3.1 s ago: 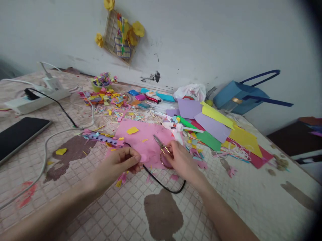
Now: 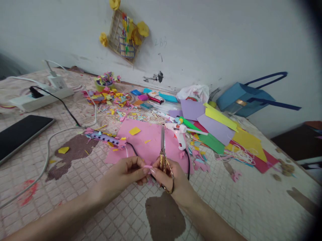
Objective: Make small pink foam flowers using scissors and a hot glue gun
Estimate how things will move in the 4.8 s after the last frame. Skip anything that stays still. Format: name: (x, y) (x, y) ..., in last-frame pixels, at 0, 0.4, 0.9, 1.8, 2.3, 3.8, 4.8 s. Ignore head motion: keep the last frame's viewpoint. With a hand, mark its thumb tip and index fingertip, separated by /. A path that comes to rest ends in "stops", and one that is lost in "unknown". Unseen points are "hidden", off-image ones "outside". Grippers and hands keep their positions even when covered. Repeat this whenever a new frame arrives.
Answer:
gold-handled scissors: (164, 158) (171, 157) (163, 162) (160, 169) (161, 167) (174, 158) (165, 172)
small round pink foam piece: (148, 167) (148, 168) (149, 171) (150, 174) (149, 173) (148, 171) (144, 161)
left hand: (152, 169)/(147, 175) (151, 166)/(146, 174) (151, 171)/(147, 176) (151, 175)/(146, 181) (151, 174)/(145, 180) (152, 171)/(147, 177) (145, 160)/(142, 166)
right hand: (150, 169)/(153, 174) (157, 165)/(158, 171) (153, 173)/(151, 176) (153, 175)/(152, 180) (152, 176)/(151, 179) (160, 164)/(161, 170) (159, 178)/(165, 187)

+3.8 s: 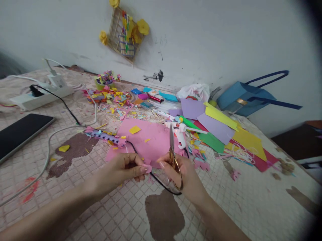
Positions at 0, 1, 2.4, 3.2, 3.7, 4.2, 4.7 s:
gold-handled scissors: (173, 155) (166, 170) (165, 161) stops
small round pink foam piece: (147, 169) (143, 159) (152, 173) (150, 172) (151, 173) (148, 171) (149, 169)
left hand: (151, 169)/(146, 175) (145, 158)/(141, 164) (147, 178)/(158, 179) (151, 170)/(147, 179) (153, 171)/(149, 179) (151, 167)/(146, 176) (151, 167)/(146, 176)
right hand: (159, 162)/(160, 168) (159, 176)/(165, 185) (155, 169)/(158, 178) (156, 164)/(157, 176) (152, 170)/(155, 177) (153, 167)/(155, 177) (159, 162)/(156, 176)

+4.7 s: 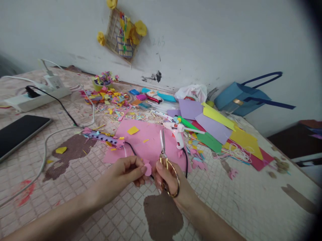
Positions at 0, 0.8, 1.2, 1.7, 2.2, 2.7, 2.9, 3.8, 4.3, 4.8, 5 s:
gold-handled scissors: (164, 159) (152, 175) (152, 175) (152, 174) (170, 161) (174, 155) (170, 156) (170, 156) (170, 157) (169, 158) (172, 156)
small round pink foam piece: (147, 170) (138, 153) (138, 153) (139, 153) (147, 157) (159, 162) (157, 164) (157, 170) (156, 170) (155, 172) (154, 169)
left hand: (149, 168)/(145, 177) (138, 152)/(139, 160) (138, 152)/(139, 159) (139, 153)/(138, 160) (147, 154)/(148, 162) (156, 157)/(159, 168) (159, 162)/(157, 171) (158, 169)/(156, 177) (157, 168)/(154, 176) (158, 170)/(153, 179) (156, 165)/(154, 174)
right hand: (157, 163)/(154, 177) (146, 182)/(152, 193) (146, 182)/(154, 194) (147, 181)/(154, 192) (157, 170)/(159, 173) (161, 161)/(163, 168) (159, 163)/(161, 171) (160, 167)/(162, 171) (160, 166)/(162, 172) (159, 169)/(161, 174) (162, 166)/(163, 170)

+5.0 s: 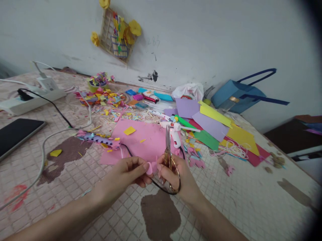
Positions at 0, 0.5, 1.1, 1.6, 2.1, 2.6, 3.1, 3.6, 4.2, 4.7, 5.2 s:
gold-handled scissors: (168, 155) (170, 167) (167, 159) (166, 160) (165, 160) (165, 159) (166, 159) (164, 161) (164, 160) stops
left hand: (151, 165)/(150, 174) (149, 165)/(149, 168) (150, 164)/(150, 170) (152, 165)/(150, 172) (154, 164)/(153, 166) (152, 165)/(148, 173) (149, 161)/(149, 172) (152, 167)/(150, 175) (147, 166)/(149, 172) (144, 169)/(153, 166) (147, 166)/(152, 167)
right hand: (158, 166)/(159, 169) (158, 170)/(154, 171) (154, 168)/(157, 173) (151, 169)/(155, 174) (152, 169)/(157, 176) (154, 165)/(155, 176) (152, 168)/(155, 174) (152, 168)/(155, 176) (152, 169)/(155, 176) (154, 168)/(157, 177) (157, 163)/(156, 175)

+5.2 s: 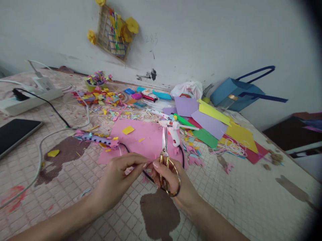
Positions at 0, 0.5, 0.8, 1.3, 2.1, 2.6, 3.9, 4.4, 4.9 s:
left hand: (146, 165)/(151, 166) (148, 162)/(148, 172) (150, 162)/(149, 172) (150, 163)/(148, 172) (150, 164)/(149, 172) (150, 165)/(147, 174) (140, 176)/(156, 180) (151, 165)/(150, 173) (151, 166)/(147, 175)
right hand: (156, 162)/(155, 174) (151, 163)/(154, 172) (150, 165)/(154, 174) (154, 160)/(154, 174) (151, 163)/(154, 172) (150, 164)/(153, 171) (153, 168)/(158, 177) (151, 169)/(154, 177) (147, 170)/(153, 176)

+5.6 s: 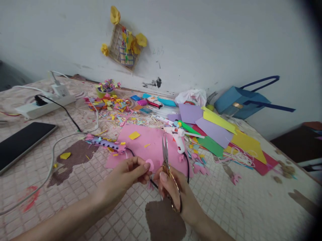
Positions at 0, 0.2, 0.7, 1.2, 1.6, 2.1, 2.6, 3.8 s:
gold-handled scissors: (167, 170) (163, 174) (156, 178) (156, 177) (156, 176) (171, 167) (169, 165) (168, 166)
small round pink foam piece: (149, 165) (147, 161) (143, 155) (142, 155) (142, 155) (150, 168) (156, 174) (154, 174)
left hand: (152, 163)/(149, 173) (149, 159)/(147, 169) (143, 153)/(143, 161) (143, 154)/(143, 163) (143, 154)/(142, 163) (152, 166)/(152, 173) (147, 183)/(162, 180) (159, 173)/(155, 184)
right hand: (161, 173)/(160, 188) (159, 175)/(162, 190) (150, 185)/(157, 199) (148, 185)/(158, 197) (149, 185)/(158, 197) (158, 175)/(158, 178) (162, 169)/(164, 184) (157, 174)/(159, 183)

